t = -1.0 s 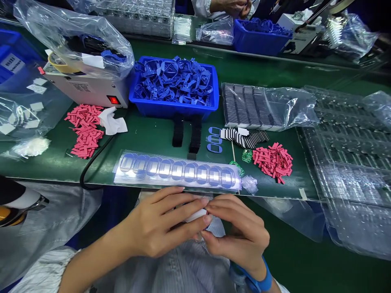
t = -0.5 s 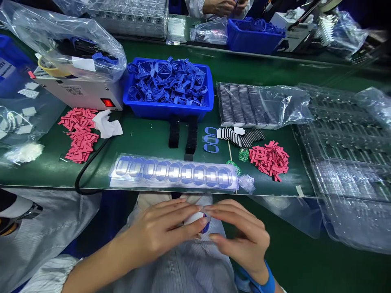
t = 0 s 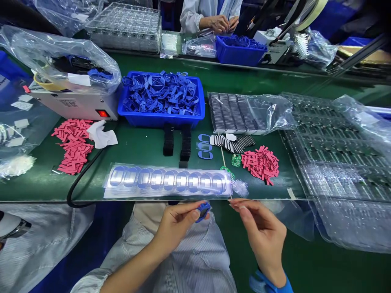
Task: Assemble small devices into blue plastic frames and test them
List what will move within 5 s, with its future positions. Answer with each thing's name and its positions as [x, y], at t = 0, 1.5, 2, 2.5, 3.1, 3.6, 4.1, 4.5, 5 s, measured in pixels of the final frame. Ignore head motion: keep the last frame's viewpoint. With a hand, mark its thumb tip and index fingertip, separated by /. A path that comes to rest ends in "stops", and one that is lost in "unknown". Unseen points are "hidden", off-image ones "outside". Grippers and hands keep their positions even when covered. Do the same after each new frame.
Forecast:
blue plastic frame with display: [203, 211] [199, 279] [198, 261] [197, 242] [201, 187] [202, 198] outside outside [42, 257]
blue oval faceplate with window: [205, 155] [209, 167] [208, 167] [215, 165] [226, 137] [259, 144] [122, 242] [41, 250] [78, 225]
left hand: [202, 212]/[207, 204] [191, 285]/[202, 276] unknown
right hand: [239, 209]/[236, 210] [209, 199]/[207, 182] [209, 194]/[204, 179] [218, 171]/[214, 154] [225, 141]/[223, 131] [261, 146]/[254, 134] [108, 241]/[99, 239] [39, 241]/[36, 247] [77, 222]/[72, 227]

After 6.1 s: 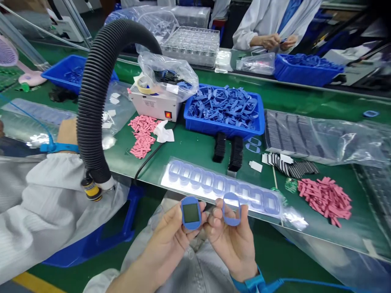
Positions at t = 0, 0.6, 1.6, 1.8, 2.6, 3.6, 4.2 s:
blue plastic frame with display: [191, 213] [227, 201] [120, 212] [113, 208] [243, 212] [246, 205] [254, 210]
blue oval faceplate with window: [232, 209] [275, 222] [275, 223] [272, 227] [289, 245] [252, 213] [260, 216]
left hand: [184, 205]/[194, 202] [216, 193]/[228, 192] [127, 211]/[125, 207] [111, 206]/[115, 203] [232, 199]/[250, 204] [246, 208]/[247, 197] [254, 218]/[256, 203]
right hand: [242, 205]/[221, 204] [287, 230]/[258, 207] [297, 236]/[261, 210] [294, 242]/[257, 215] [316, 266]/[267, 230] [248, 225]/[264, 203] [250, 225]/[270, 205]

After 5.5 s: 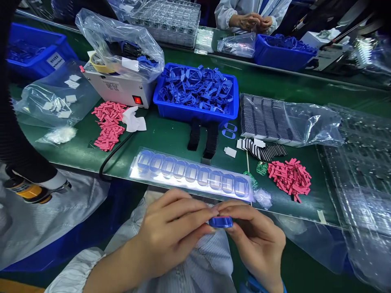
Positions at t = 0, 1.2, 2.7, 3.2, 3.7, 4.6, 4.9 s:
blue plastic frame with display: [221, 222] [217, 217] [228, 211] [214, 206] [218, 202] [227, 215] [233, 215]
left hand: [210, 223]/[218, 212] [211, 217]/[215, 217] [219, 216]/[224, 209] [203, 207]/[212, 205] [208, 213]/[210, 191] [221, 199]/[230, 199] [228, 208]/[234, 193]
right hand: [224, 221]/[220, 216] [217, 217]/[222, 208] [215, 208]/[231, 206] [226, 210]/[222, 205] [224, 207]/[226, 196] [234, 205]/[226, 200] [246, 210]/[238, 196]

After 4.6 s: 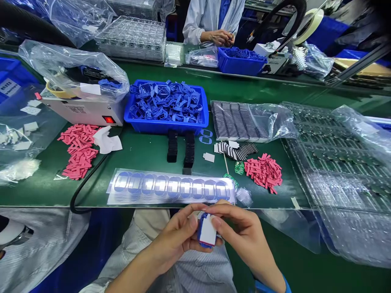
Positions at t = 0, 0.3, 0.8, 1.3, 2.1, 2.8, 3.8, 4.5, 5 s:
round green circuit board: [230, 181] [230, 181] [230, 181] [233, 177] [210, 210] [205, 227] [206, 237] hidden hidden
left hand: [198, 215]/[210, 210] [205, 224]/[212, 204] [199, 223]/[210, 210] [196, 227]/[205, 215] [193, 227]/[204, 214] [199, 238]/[196, 212] [208, 252]/[200, 222] [201, 240]/[200, 225] [201, 248]/[209, 233]
right hand: [212, 218]/[204, 214] [221, 222]/[213, 208] [242, 195]/[238, 184] [237, 179]/[241, 179] [220, 220]/[216, 204] [212, 243]/[212, 225] [216, 247]/[214, 233] [208, 250]/[212, 223] [213, 244]/[209, 238]

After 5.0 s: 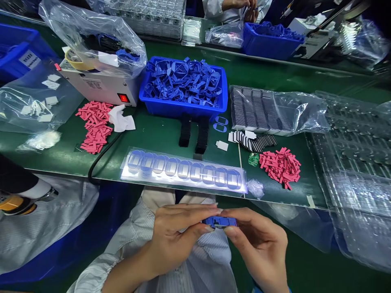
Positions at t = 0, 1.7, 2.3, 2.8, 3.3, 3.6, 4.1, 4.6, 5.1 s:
blue plastic frame with display: [219, 221] [257, 60] outside stops
small dark LCD panel: [198, 156] [198, 156] [198, 156] [198, 156] [198, 156] [200, 155] [203, 154] [212, 157] [210, 159]
right hand: [224, 221]/[220, 216] [262, 85]/[259, 85] [197, 151]/[208, 152] [193, 156]/[206, 154] [189, 156]/[205, 153] [197, 157]/[210, 155] [201, 152]/[208, 154] [214, 158]/[217, 152] [209, 160]/[213, 155]

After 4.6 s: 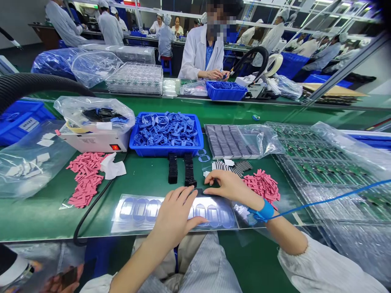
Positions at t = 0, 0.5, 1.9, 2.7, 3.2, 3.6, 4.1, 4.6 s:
small dark LCD panel: [201, 192] [200, 194] [191, 187] [190, 186] [206, 205] [219, 258] [222, 259] [215, 259]
left hand: [206, 221]/[197, 192] [198, 234]/[196, 199] [188, 189]/[189, 188] [186, 188]/[186, 191] [201, 206]/[206, 201] [219, 268]/[232, 259] [225, 277]/[231, 255] [218, 267]/[226, 253]
right hand: [204, 192]/[206, 184] [200, 194]/[203, 189] [195, 191]/[197, 191] [196, 188]/[198, 191] [206, 207]/[203, 202] [230, 250]/[229, 245] [247, 228]/[248, 212] [236, 237]/[239, 214]

